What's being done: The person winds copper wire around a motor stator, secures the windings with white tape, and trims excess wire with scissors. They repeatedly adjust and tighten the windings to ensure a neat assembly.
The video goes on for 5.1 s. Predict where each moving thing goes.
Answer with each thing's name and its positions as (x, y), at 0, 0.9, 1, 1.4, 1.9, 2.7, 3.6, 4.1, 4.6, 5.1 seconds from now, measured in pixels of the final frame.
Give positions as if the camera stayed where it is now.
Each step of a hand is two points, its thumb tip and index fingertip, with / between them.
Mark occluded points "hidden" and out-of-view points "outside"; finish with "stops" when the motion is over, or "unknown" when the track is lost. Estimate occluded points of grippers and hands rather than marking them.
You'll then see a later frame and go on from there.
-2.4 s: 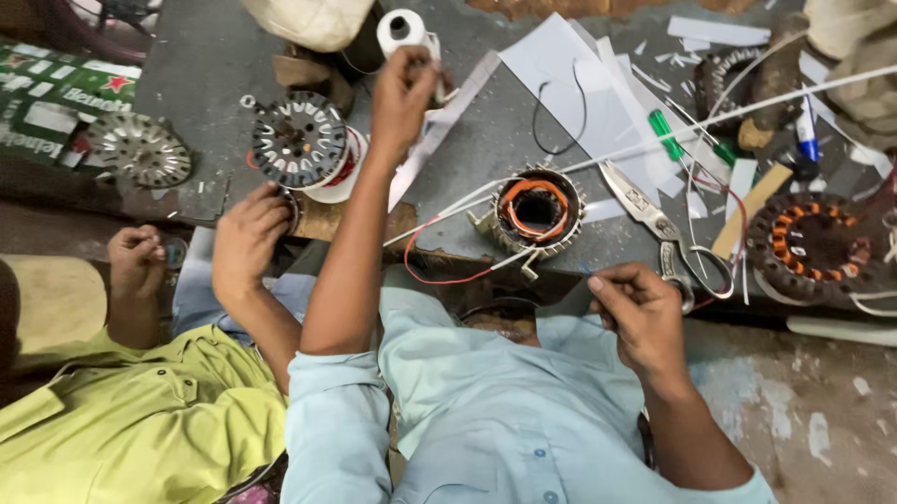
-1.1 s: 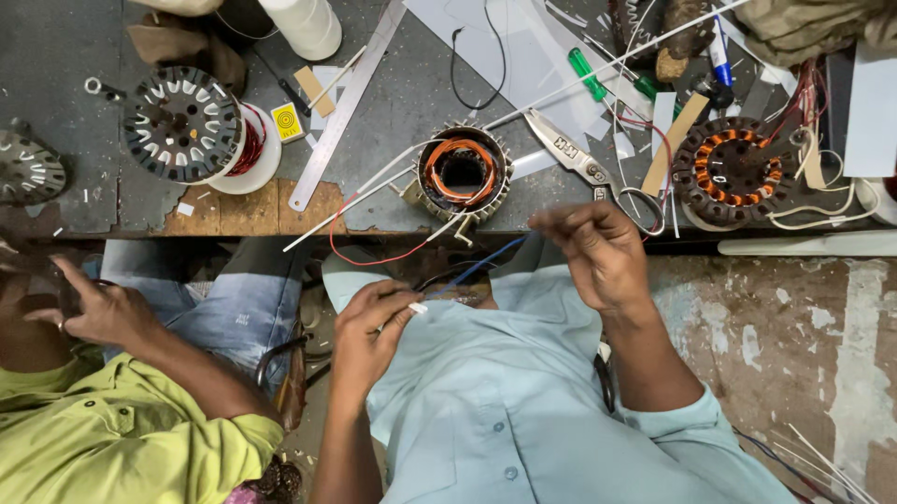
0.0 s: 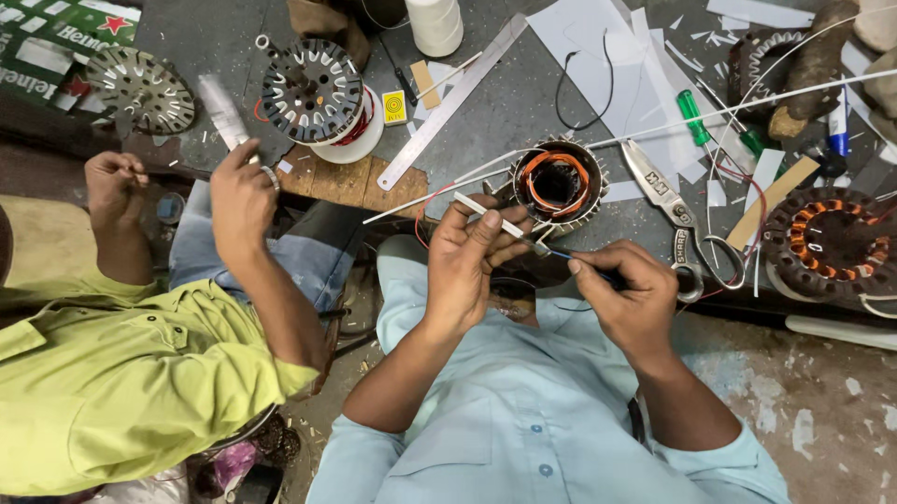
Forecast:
large metal scissors: (677, 211) (677, 211) (677, 211) (677, 211) (677, 211) (677, 211) (677, 211) (677, 211) (680, 219) (704, 220)
thin blue wire: (559, 253) (562, 250) (562, 250) (557, 253) (555, 266) (554, 251) (556, 254) (558, 278) (548, 314) (538, 348)
short white insulating sleeve: (488, 216) (486, 219) (486, 220) (494, 230) (519, 240) (476, 222) (453, 217) (510, 258) hidden hidden
left hand: (490, 216)/(494, 205) (491, 221)/(492, 211) (493, 223)/(494, 211) (508, 235)/(505, 224) (520, 247)/(523, 233) (479, 222)/(492, 211) (460, 219)/(468, 194) (521, 262)/(520, 254) (531, 293)/(531, 281) (571, 283)/(578, 271)
right hand: (576, 263)/(580, 258) (579, 260)/(587, 257) (580, 261)/(587, 254) (572, 265)/(576, 254) (553, 271)/(548, 256) (573, 268)/(577, 259) (576, 267)/(587, 264) (552, 279)/(557, 266) (671, 276)/(681, 261) (710, 273)/(726, 256)

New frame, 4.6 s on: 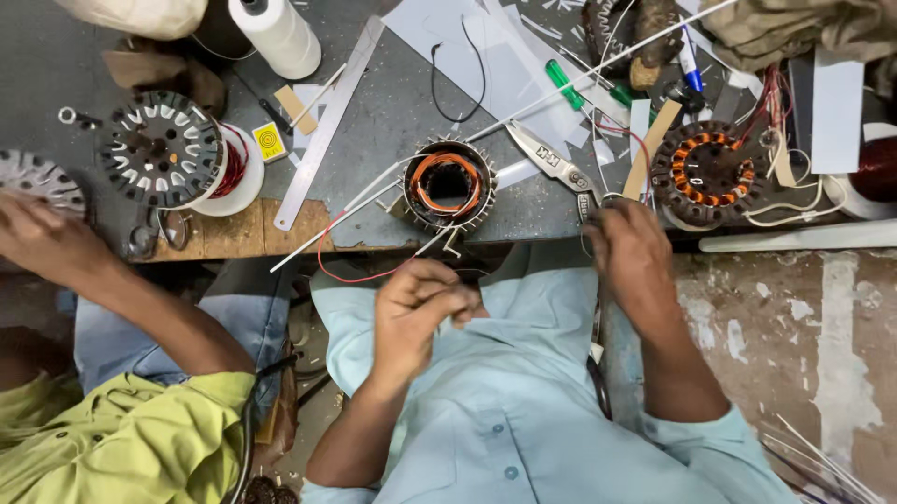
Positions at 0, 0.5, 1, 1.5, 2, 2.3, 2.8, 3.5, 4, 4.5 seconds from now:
large metal scissors: (577, 181) (603, 172) (571, 280) (559, 277) (608, 199) (592, 174) stops
thin blue wire: (479, 309) (480, 345) (490, 351) (482, 354) (480, 358) (515, 306) (538, 268) (459, 203) (453, 209) (450, 203)
left hand: (458, 294)/(455, 282) (493, 272)/(498, 257) (516, 270)/(518, 259) (493, 275)/(503, 260) (476, 263)/(489, 252) (514, 304)/(512, 289) (437, 237)/(453, 210) (434, 204)/(444, 195) (430, 210)/(437, 203) (426, 194)/(436, 196)
right hand: (586, 235)/(591, 220) (622, 221)/(632, 201) (561, 341)/(565, 327) (563, 302)/(596, 296) (603, 248)/(629, 237) (528, 345)/(516, 293) (536, 244)/(532, 239) (465, 200)/(458, 191) (457, 202)/(455, 195) (456, 201)/(448, 191)

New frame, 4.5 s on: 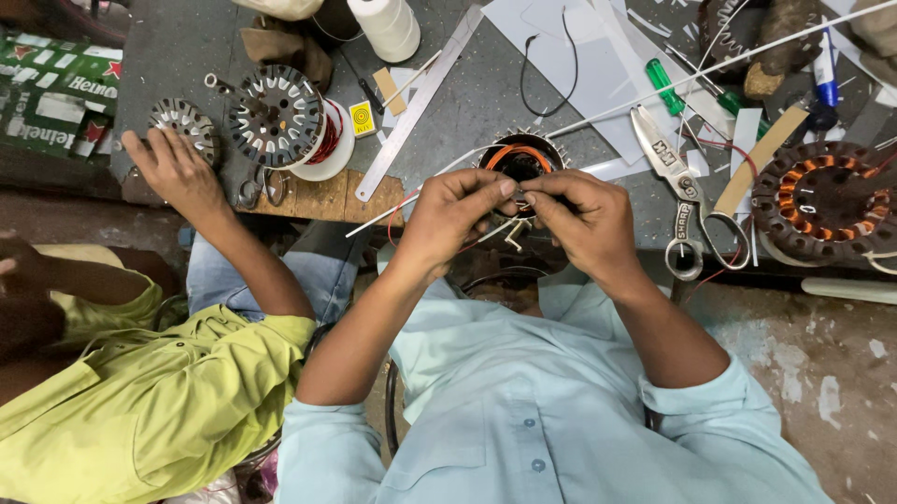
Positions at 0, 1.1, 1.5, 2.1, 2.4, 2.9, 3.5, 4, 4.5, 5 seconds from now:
left hand: (503, 185)/(513, 188) (522, 198)/(520, 192) (524, 186)/(523, 178) (520, 174)/(521, 160) (527, 185)/(527, 170) (521, 165)/(523, 152) (532, 186)/(529, 172) (526, 197)/(529, 189) (536, 202)/(535, 188) (532, 185)/(530, 178)
right hand: (532, 195)/(526, 185) (548, 191)/(546, 184) stops

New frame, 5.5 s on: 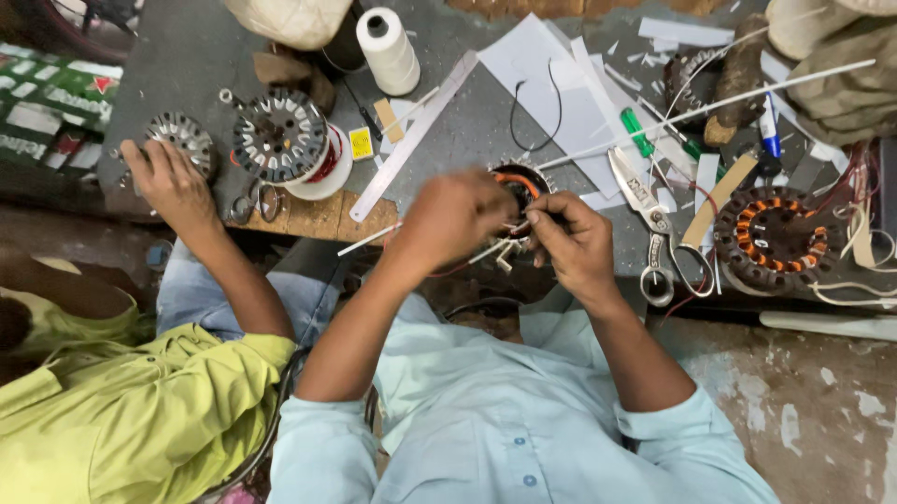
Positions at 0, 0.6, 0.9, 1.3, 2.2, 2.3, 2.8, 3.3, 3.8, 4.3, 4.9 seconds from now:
large metal scissors: (657, 220) (657, 220) (657, 220) (657, 220) (657, 220) (657, 226) (629, 287) (517, 269) (619, 244) (618, 180) (618, 180)
left hand: (514, 210)/(513, 199) (515, 215)/(518, 206) (507, 204)/(509, 193) (512, 220)/(513, 213) (500, 232)/(495, 219) (493, 234)/(485, 225) (488, 235)/(488, 223) (498, 231)/(494, 221) (408, 135)/(401, 120) (519, 232)/(522, 218) (528, 219)/(531, 205)
right hand: (535, 216)/(530, 211) (533, 214)/(529, 209) (530, 216)/(524, 210) (529, 217)/(525, 212) (631, 259)/(634, 241) (657, 280)/(659, 254) (610, 347)/(620, 325) (514, 352)/(492, 337) (572, 298)/(583, 286) (538, 267)/(553, 231) (550, 221)/(553, 210)

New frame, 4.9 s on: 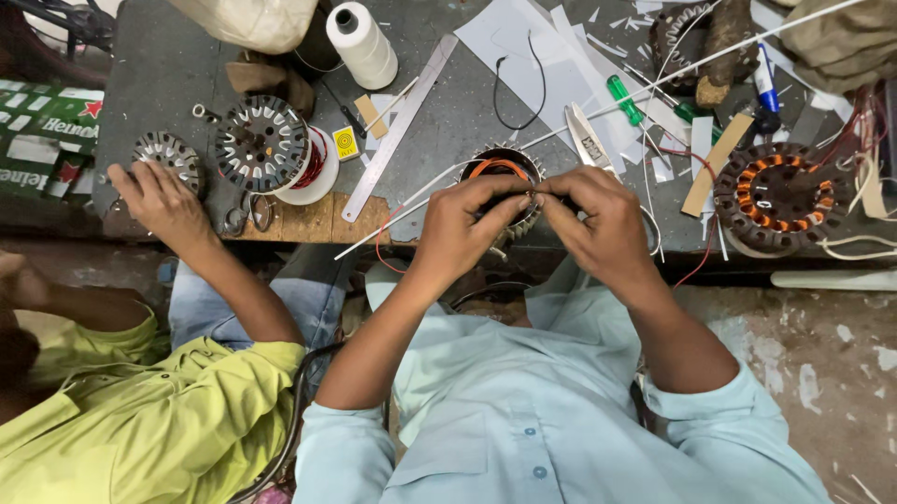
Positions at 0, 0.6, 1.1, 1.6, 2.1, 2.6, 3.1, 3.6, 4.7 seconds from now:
thin blue wire: hidden hidden hidden (557, 195) (581, 208) (611, 224) (608, 224) (607, 225) hidden
short white insulating sleeve: hidden hidden hidden hidden (613, 224) (584, 214) (581, 211) (573, 210) (529, 247)
left hand: (520, 201)/(523, 187) (526, 188)/(525, 177) (527, 182)/(518, 179) (542, 203)/(545, 190) (552, 209)/(552, 196) (552, 211)/(553, 201) (544, 204)/(555, 176) (538, 207)/(553, 177) (508, 276)/(510, 247)
right hand: (544, 201)/(545, 189) (543, 189)/(552, 188) (545, 188)/(552, 184) (565, 182)/(578, 169) (621, 239)/(616, 223) (613, 230)/(608, 212) (605, 230)/(601, 213) (601, 228)/(601, 214) (614, 240)/(613, 231)

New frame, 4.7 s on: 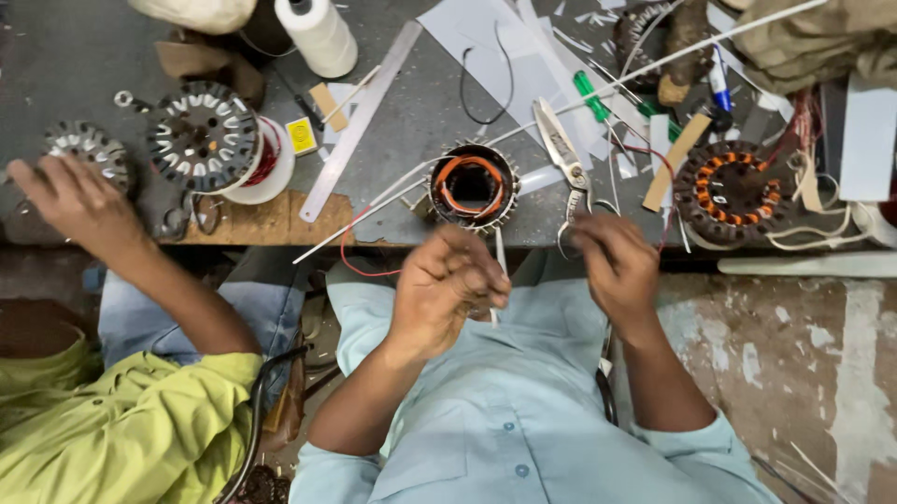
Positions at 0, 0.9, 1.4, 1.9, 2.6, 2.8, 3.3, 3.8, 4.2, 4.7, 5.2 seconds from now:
thin blue wire: hidden (518, 251) (533, 252) (547, 223) (432, 170) (430, 173) (434, 165) (436, 166) (442, 164) (448, 163) (442, 156)
left hand: (479, 276)/(481, 246) (465, 265)/(473, 245) (390, 211)/(406, 203) (409, 173)/(427, 144) (420, 178)/(430, 174) (418, 186)/(429, 185) (425, 166)/(434, 173) (422, 169)/(430, 174) (421, 159)/(422, 147) (438, 178)/(434, 168) (421, 148)/(419, 137)
right hand: (579, 235)/(579, 226) (529, 258)/(525, 253) (547, 249)/(543, 247) (557, 232)/(551, 222) (447, 174)/(444, 164) (444, 182)/(443, 170) (453, 174)/(442, 162) (444, 172)/(448, 163) (450, 173)/(451, 161) (457, 168)/(455, 158) (454, 165)/(453, 155)

